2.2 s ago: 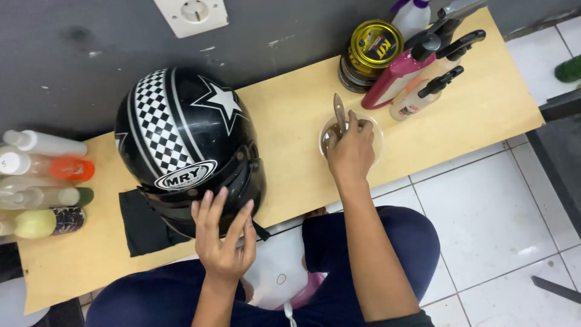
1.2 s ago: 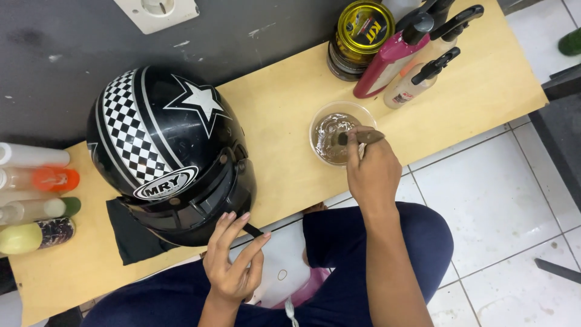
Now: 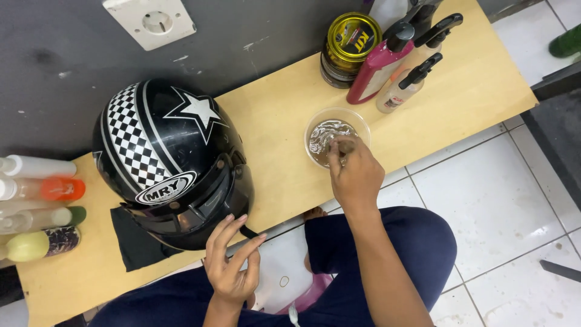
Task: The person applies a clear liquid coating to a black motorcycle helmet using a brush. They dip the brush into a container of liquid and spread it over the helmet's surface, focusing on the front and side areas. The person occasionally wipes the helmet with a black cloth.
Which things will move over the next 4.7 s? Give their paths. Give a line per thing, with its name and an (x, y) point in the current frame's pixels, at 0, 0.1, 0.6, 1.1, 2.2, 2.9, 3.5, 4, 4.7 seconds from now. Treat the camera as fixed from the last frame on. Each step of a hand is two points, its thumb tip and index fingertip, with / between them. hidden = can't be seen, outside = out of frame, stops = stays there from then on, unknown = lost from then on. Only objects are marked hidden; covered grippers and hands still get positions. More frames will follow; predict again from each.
wooden-handled round brush: (343, 145) (345, 148) (350, 146) (355, 151) (344, 151) (357, 155) (355, 164) (325, 167) (166, 193)
left hand: (245, 240)/(263, 235) (246, 239)/(262, 235) (244, 242)/(261, 238) (246, 242)/(263, 237) (252, 244)/(269, 241) (248, 245)/(265, 242) (249, 247)/(265, 244) (240, 265)/(256, 262) (104, 225)/(114, 216)
right hand: (336, 146)/(334, 144) (341, 146)/(344, 153) (347, 144)/(342, 149) (353, 146)/(345, 147) (340, 150)/(341, 156) (357, 149)/(348, 150) (355, 161)/(348, 156) (320, 162)/(313, 163) (164, 199)/(152, 190)

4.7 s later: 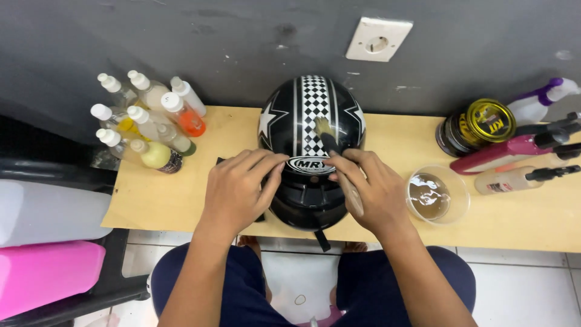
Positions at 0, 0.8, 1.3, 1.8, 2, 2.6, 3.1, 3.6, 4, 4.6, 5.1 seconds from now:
wooden-handled round brush: (340, 166) (343, 186) (349, 167) (356, 160) (349, 174) (343, 177) (354, 179) (362, 178) (354, 180) (359, 159) (327, 184)
left hand: (282, 166)/(286, 163) (285, 166)/(292, 162) (283, 154)/(289, 149) (292, 157)/(297, 151) (283, 153)/(288, 148) (278, 143)/(284, 140) (277, 144)/(284, 142) (280, 146)/(284, 143) (280, 146)/(285, 142) (296, 162)/(306, 153) (314, 172)/(329, 158)
right hand: (333, 170)/(331, 158) (333, 194)/(332, 181) (343, 179)/(342, 164) (350, 169)/(347, 159) (341, 182)/(336, 173) (336, 186)/(332, 175) (352, 191)/(344, 182) (361, 188)/(349, 179) (351, 189)/(342, 182) (351, 170)/(348, 159) (317, 197)/(320, 181)

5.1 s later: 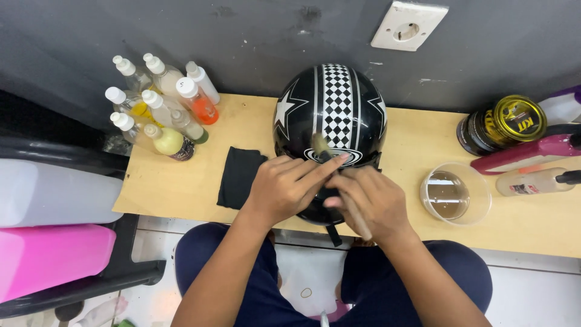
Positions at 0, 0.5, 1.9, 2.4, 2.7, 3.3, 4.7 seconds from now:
wooden-handled round brush: (340, 183) (344, 186) (341, 183) (349, 182) (355, 171) (338, 184) (352, 167)
left hand: (326, 171)/(343, 156) (320, 168)/(333, 153) (319, 168)/(330, 152) (314, 165)/(321, 160) (311, 162)/(316, 157) (311, 164)/(316, 154) (316, 170)/(328, 156)
right hand: (328, 197)/(332, 180) (333, 197)/(335, 185) (335, 193)/(334, 181) (340, 192)/(338, 183) (349, 179)/(346, 170) (333, 191)/(331, 182) (342, 177)/(341, 169)

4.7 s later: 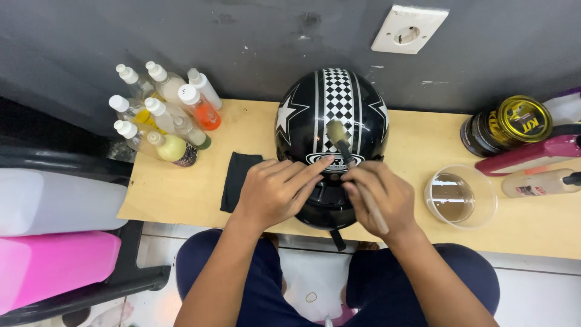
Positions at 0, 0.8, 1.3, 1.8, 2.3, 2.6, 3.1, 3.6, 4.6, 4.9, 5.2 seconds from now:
wooden-handled round brush: (355, 173) (388, 149) (383, 150) (372, 149) (343, 170) (374, 146) (357, 149) (333, 166) (331, 168) (338, 166) (369, 148)
left hand: (319, 176)/(331, 162) (312, 176)/(322, 163) (307, 171)/(315, 159) (302, 167)/(308, 159) (303, 164)/(306, 158) (301, 165)/(304, 159) (302, 165)/(307, 161) (299, 166)/(302, 160) stops
right hand: (345, 182)/(344, 175) (384, 150)/(375, 151) (377, 153)/(369, 153) (363, 154)/(357, 149) (337, 176)/(332, 173) (369, 149)/(361, 148) (353, 155)/(345, 151) (327, 171)/(324, 168) (327, 174)/(323, 170) (333, 175)/(327, 170) (366, 151)/(355, 148)

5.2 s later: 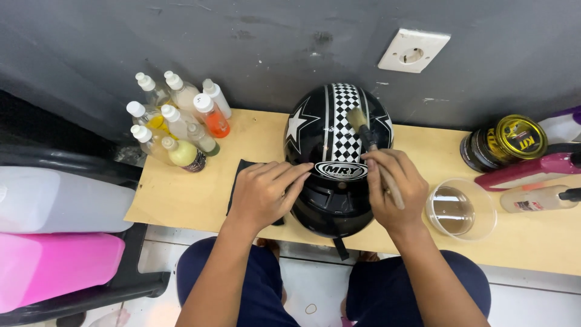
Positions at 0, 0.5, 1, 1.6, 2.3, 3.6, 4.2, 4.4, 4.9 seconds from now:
wooden-handled round brush: (375, 156) (367, 152) (331, 153) (337, 164) (322, 173) (356, 165) (335, 179) (367, 160) (358, 166)
left hand: (307, 173)/(310, 169) (307, 168)/(310, 164) (297, 173)/(282, 189) (279, 180)/(263, 199) (302, 176)/(282, 193) (314, 180)/(303, 185) (311, 186)/(307, 184) (310, 187)/(305, 187) (308, 186)/(300, 187)
right hand: (372, 159)/(362, 156) (364, 153)/(355, 152) (327, 155)/(323, 154) (329, 160)/(323, 160) (314, 176)/(313, 174) (351, 174)/(344, 170) (328, 185)/(325, 182) (363, 165)/(355, 163) (354, 171)/(347, 167)

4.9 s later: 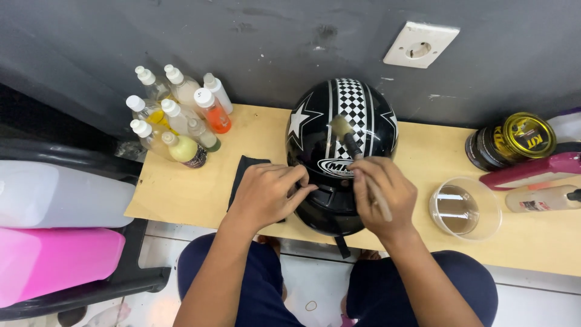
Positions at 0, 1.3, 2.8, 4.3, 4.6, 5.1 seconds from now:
wooden-handled round brush: (361, 165) (339, 182) (376, 164) (335, 184) (370, 163) (358, 169)
left hand: (310, 185)/(302, 185) (312, 180)/(306, 173) (320, 185)/(336, 160) (325, 188)/(341, 159) (327, 187)/(344, 158) (328, 187)/(346, 162)
right hand: (357, 170)/(350, 166) (334, 189)/(330, 185) (374, 166)/(363, 167) (328, 190)/(328, 187) (362, 174)/(353, 171) (349, 179)/(344, 175)

